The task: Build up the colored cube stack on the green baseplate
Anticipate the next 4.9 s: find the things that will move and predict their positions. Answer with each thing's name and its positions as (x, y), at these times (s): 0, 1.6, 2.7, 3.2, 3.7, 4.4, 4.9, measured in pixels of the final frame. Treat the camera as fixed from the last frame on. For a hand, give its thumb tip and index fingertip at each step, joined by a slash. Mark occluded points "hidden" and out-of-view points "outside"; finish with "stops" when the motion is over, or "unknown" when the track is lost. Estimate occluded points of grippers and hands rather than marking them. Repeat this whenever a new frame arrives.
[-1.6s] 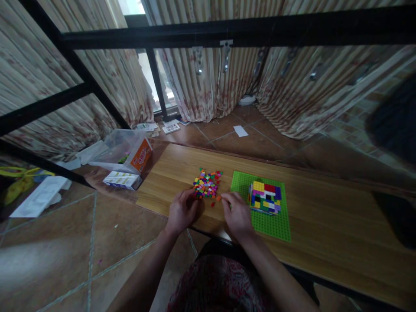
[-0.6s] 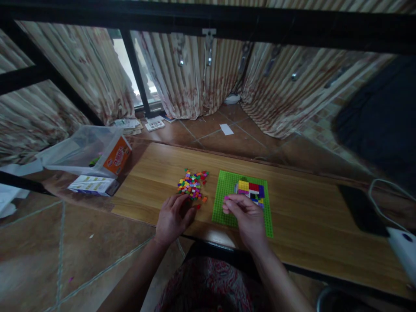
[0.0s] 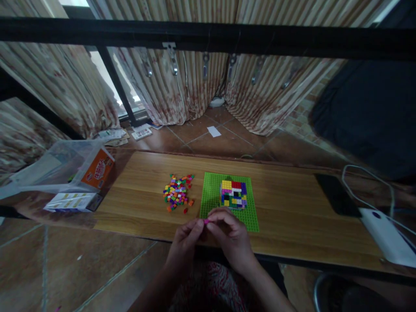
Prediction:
small pink brick: (206, 222) (224, 190) stops
left hand: (202, 222)/(204, 233) (200, 213)/(203, 212) (190, 217)/(194, 215) (172, 215)/(175, 211) (168, 214)/(169, 207) (171, 212)/(173, 203) (170, 214)/(172, 202)
right hand: (211, 222)/(209, 222) (227, 191)/(229, 191) unknown

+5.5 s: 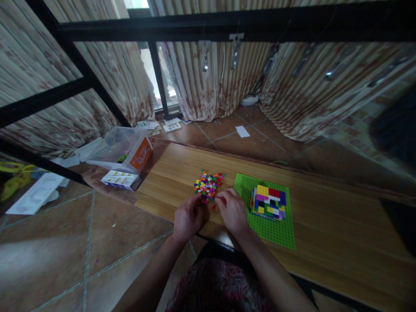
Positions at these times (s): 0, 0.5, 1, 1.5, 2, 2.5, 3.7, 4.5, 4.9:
small pink brick: (241, 200) (268, 202) (264, 198) stops
left hand: (198, 208)/(202, 195) (202, 206)/(203, 196) (202, 205)/(203, 196) (202, 205)/(203, 196) (202, 205)/(203, 196) (202, 205)/(203, 196) (201, 207)/(203, 196) (231, 236)/(224, 249) (241, 246)/(234, 255)
right hand: (218, 198)/(215, 200) (269, 208)/(265, 204) (265, 200)/(261, 197) (269, 199)/(266, 194) (267, 196)/(266, 195) (268, 196)/(269, 193) (206, 202)/(203, 205) (230, 240)/(223, 234) (240, 249)/(231, 241)

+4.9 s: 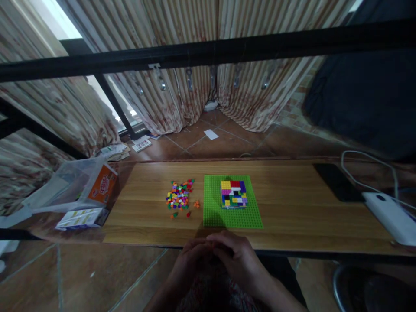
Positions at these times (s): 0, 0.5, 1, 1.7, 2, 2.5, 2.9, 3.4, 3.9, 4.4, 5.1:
tiny pink brick: hidden (241, 201) (230, 192) stops
left hand: (212, 245)/(210, 256) (181, 218)/(180, 221) (176, 216)/(174, 215) (183, 216)/(182, 211) (183, 216)/(183, 211) (183, 217)/(183, 211) (182, 217)/(184, 212) (184, 219)/(186, 215) (182, 218)/(183, 208) (181, 218)/(184, 212) (186, 225)/(189, 228)
right hand: (213, 249)/(203, 244) (245, 204)/(239, 204) (232, 192)/(228, 194) (236, 193)/(232, 191) (233, 191)/(232, 191) (231, 191)/(232, 192) (240, 192)/(239, 193) (223, 214)/(220, 213) (188, 202)/(186, 204) (190, 204)/(188, 205) (190, 226)/(187, 229)

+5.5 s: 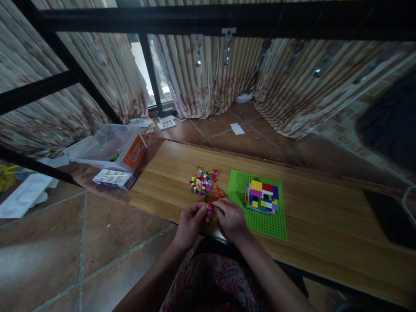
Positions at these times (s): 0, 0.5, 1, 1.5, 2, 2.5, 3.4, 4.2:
small pink brick: (210, 207) (217, 212) (260, 215) (257, 195) (252, 193) stops
left hand: (210, 207)/(210, 210) (220, 214)/(218, 216) (240, 216)/(236, 219) (212, 207)/(213, 207) (211, 206)/(212, 206) (210, 206)/(212, 206) (210, 206)/(212, 206) (198, 204)/(201, 202)
right hand: (216, 206)/(210, 207) (220, 213)/(217, 217) (265, 222)/(257, 217) (260, 198)/(253, 197) (257, 195)/(253, 194) (255, 195)/(252, 195) (264, 208)/(253, 193) (227, 204)/(220, 202)

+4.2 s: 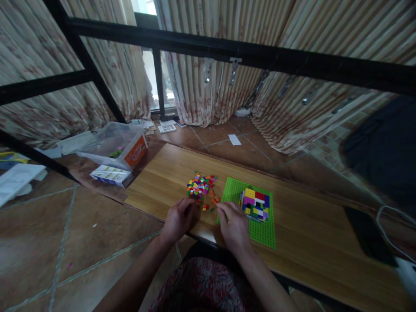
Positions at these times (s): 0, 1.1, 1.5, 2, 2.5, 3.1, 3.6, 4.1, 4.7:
small pink brick: hidden (207, 194) (221, 200) (249, 202) stops
left hand: (194, 207)/(197, 205) (189, 202)/(191, 201) stops
right hand: (222, 208)/(214, 206) (210, 195)/(205, 198) (223, 201)/(220, 204) (254, 205)/(249, 203) (252, 203)/(246, 203) (252, 203)/(247, 203) (248, 200)/(251, 195) (247, 198)/(250, 197) (211, 198)/(206, 199)

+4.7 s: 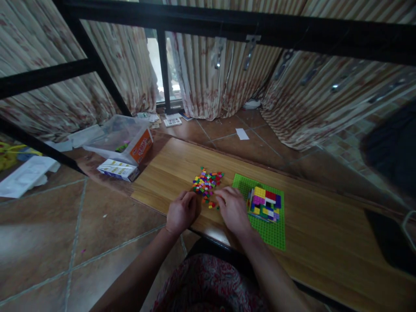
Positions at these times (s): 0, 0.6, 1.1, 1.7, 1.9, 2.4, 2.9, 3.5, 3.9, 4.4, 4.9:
small pink brick: hidden (213, 196) (264, 205) (259, 202) stops
right hand: (218, 196)/(212, 196) (215, 196)/(211, 198) (266, 209)/(262, 207) (261, 204)/(258, 203) (262, 205)/(260, 202) (264, 200)/(266, 201) (264, 200)/(264, 205) (241, 204)/(237, 206) (208, 192)/(205, 193) (210, 192)/(209, 195) (214, 193)/(209, 196)

